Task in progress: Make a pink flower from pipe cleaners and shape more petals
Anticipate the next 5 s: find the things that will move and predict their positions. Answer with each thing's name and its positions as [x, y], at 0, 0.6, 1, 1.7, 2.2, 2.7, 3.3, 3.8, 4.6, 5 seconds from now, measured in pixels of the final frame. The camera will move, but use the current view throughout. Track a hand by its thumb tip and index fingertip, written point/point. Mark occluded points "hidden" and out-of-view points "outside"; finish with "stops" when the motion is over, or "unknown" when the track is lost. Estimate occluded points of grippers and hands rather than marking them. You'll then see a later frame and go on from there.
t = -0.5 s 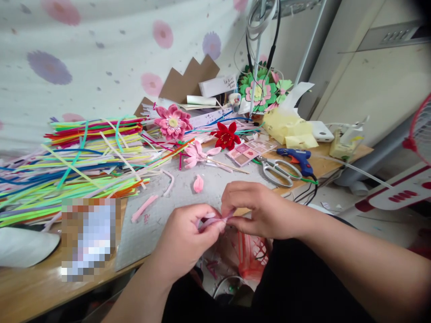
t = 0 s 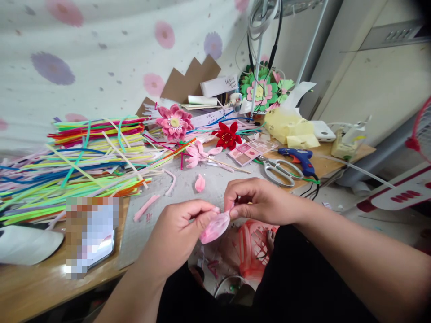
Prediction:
pink pipe-cleaner petal: [215, 229] [221, 234] [220, 236] [221, 240] [223, 243] [226, 244] [227, 248] [225, 249] [216, 215] [213, 213]
left hand: [215, 213]/[220, 218] [215, 222]/[207, 244] [219, 221]/[217, 238] [213, 226]/[222, 236] [218, 228]/[212, 249] [217, 227]/[213, 254] [218, 228]/[215, 256] [221, 226]/[220, 250] [223, 218]/[219, 217] [220, 215]/[218, 217]
right hand: [228, 218]/[228, 216] [228, 222]/[228, 221] [232, 222]/[230, 220] [234, 222]/[232, 220] [232, 227]/[231, 223] [230, 227]/[231, 223] [230, 233]/[230, 231] [234, 228]/[234, 225] [225, 214]/[224, 211] [223, 206]/[220, 207]

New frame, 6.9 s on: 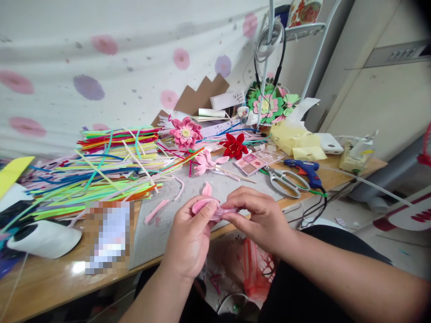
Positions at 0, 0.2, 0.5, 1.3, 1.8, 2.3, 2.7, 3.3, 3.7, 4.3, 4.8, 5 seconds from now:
pink pipe-cleaner petal: [208, 209] [216, 222] [221, 229] [218, 223] [236, 250] [224, 224] [226, 239] [229, 236] [239, 245] [246, 260] [241, 239] [239, 233]
left hand: [216, 203]/[215, 206] [223, 216]/[224, 217] [227, 220]/[230, 226] [221, 216]/[225, 225] [241, 237]/[240, 253] [224, 213]/[228, 222] [226, 226]/[231, 238] [231, 228]/[235, 234] [240, 230]/[244, 247] [250, 260]/[245, 279] [232, 240]/[230, 260] [232, 235]/[225, 253]
right hand: [225, 216]/[221, 211] [227, 223]/[224, 222] [229, 228]/[229, 216] [234, 209]/[235, 209] [236, 222]/[239, 225] [238, 219]/[233, 223] [232, 228]/[235, 227] [240, 235]/[244, 228] [244, 237]/[248, 229] [248, 255]/[250, 250] [247, 252]/[242, 244] [246, 239]/[239, 239]

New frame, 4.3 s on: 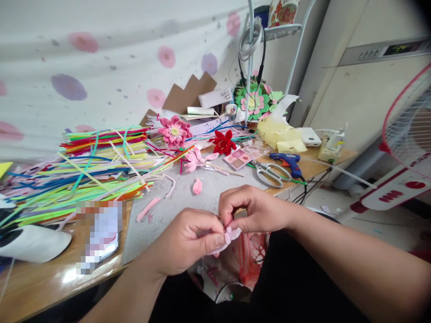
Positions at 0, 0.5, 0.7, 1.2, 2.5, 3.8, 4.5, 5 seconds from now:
pink pipe-cleaner petal: [226, 240] [223, 224] [222, 219] [224, 211] [197, 180] [220, 189] [213, 192] [218, 162]
left hand: [229, 240]/[225, 256] [216, 226]/[214, 243] [216, 221]/[210, 238] [213, 216]/[214, 229] [204, 191]/[206, 192] [214, 202]/[219, 202] [209, 205]/[212, 210] [208, 194]/[207, 199]
right hand: [228, 236]/[230, 231] [228, 234]/[224, 228] [228, 224]/[221, 224] [222, 218]/[224, 216] [214, 205]/[203, 202] [212, 183]/[207, 193] [213, 185]/[204, 196] [212, 173]/[210, 176]

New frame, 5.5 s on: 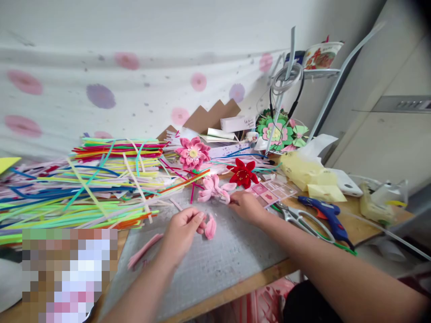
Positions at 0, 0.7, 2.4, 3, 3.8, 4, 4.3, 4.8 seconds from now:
pink pipe-cleaner petal: [201, 224] [221, 230] outside [257, 245] [239, 229] [235, 236] [235, 243] [253, 241]
light pink pipe-cleaner flower on a wooden stick: [212, 189] [176, 214] [225, 301] [198, 248] [208, 233] [203, 242] [199, 249] [220, 244]
blue hot glue gun: [325, 212] [325, 212] [325, 212] [325, 212] [327, 209] [332, 208] [394, 229] [312, 303]
left hand: [205, 212]/[206, 220] [186, 235]/[197, 207] outside/[227, 280] [250, 274]/[238, 268] [238, 261]/[232, 258] [233, 271]/[227, 269] [230, 279]/[226, 278] [253, 286]/[241, 284]
right hand: [230, 205]/[228, 207] [212, 262]/[210, 266] unknown

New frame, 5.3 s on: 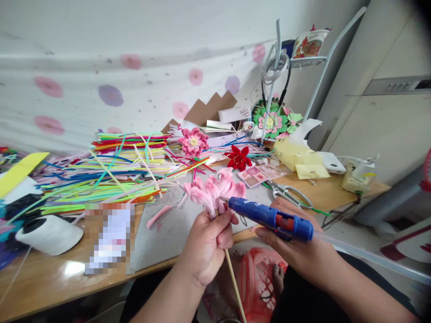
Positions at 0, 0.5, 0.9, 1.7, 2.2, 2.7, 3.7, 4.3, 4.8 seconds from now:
pink pipe-cleaner petal: [238, 190] [236, 193] [219, 200] [204, 191] [217, 209] [226, 199] [221, 187] [210, 185] [225, 190]
light pink pipe-cleaner flower on a wooden stick: [213, 191] [212, 192] [201, 200] [182, 194] [192, 201] [211, 198] [200, 195] [192, 192] [208, 194]
blue hot glue gun: [271, 218] [266, 222] [289, 205] [314, 187] [318, 190] stops
left hand: [233, 214]/[228, 216] [233, 215]/[224, 218] [219, 213]/[216, 217] [204, 208]/[199, 210] [209, 224]/[209, 225] [206, 206]/[224, 216] [204, 212]/[210, 234] [197, 205]/[215, 206] [213, 205]/[220, 209]
right hand: [258, 227]/[270, 233] [254, 228]/[261, 233] unknown

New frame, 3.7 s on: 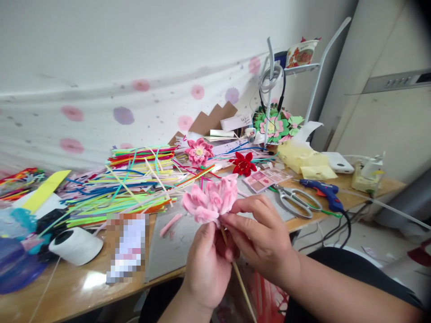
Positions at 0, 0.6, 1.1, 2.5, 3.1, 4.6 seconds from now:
pink pipe-cleaner petal: [228, 193] [218, 192] [232, 195] [231, 196] [238, 193] [235, 193]
light pink pipe-cleaner flower on a wooden stick: [210, 201] [202, 199] [217, 200] stops
left hand: [214, 217]/[221, 237] [207, 210]/[223, 211] [222, 210]/[228, 214] [222, 213]/[224, 204] [222, 210]/[216, 199] [225, 213]/[212, 196]
right hand: [233, 223]/[223, 220] [234, 211]/[232, 210] [233, 212]/[227, 215] [237, 210]/[236, 216] [235, 212]/[240, 215] [233, 210]/[236, 211]

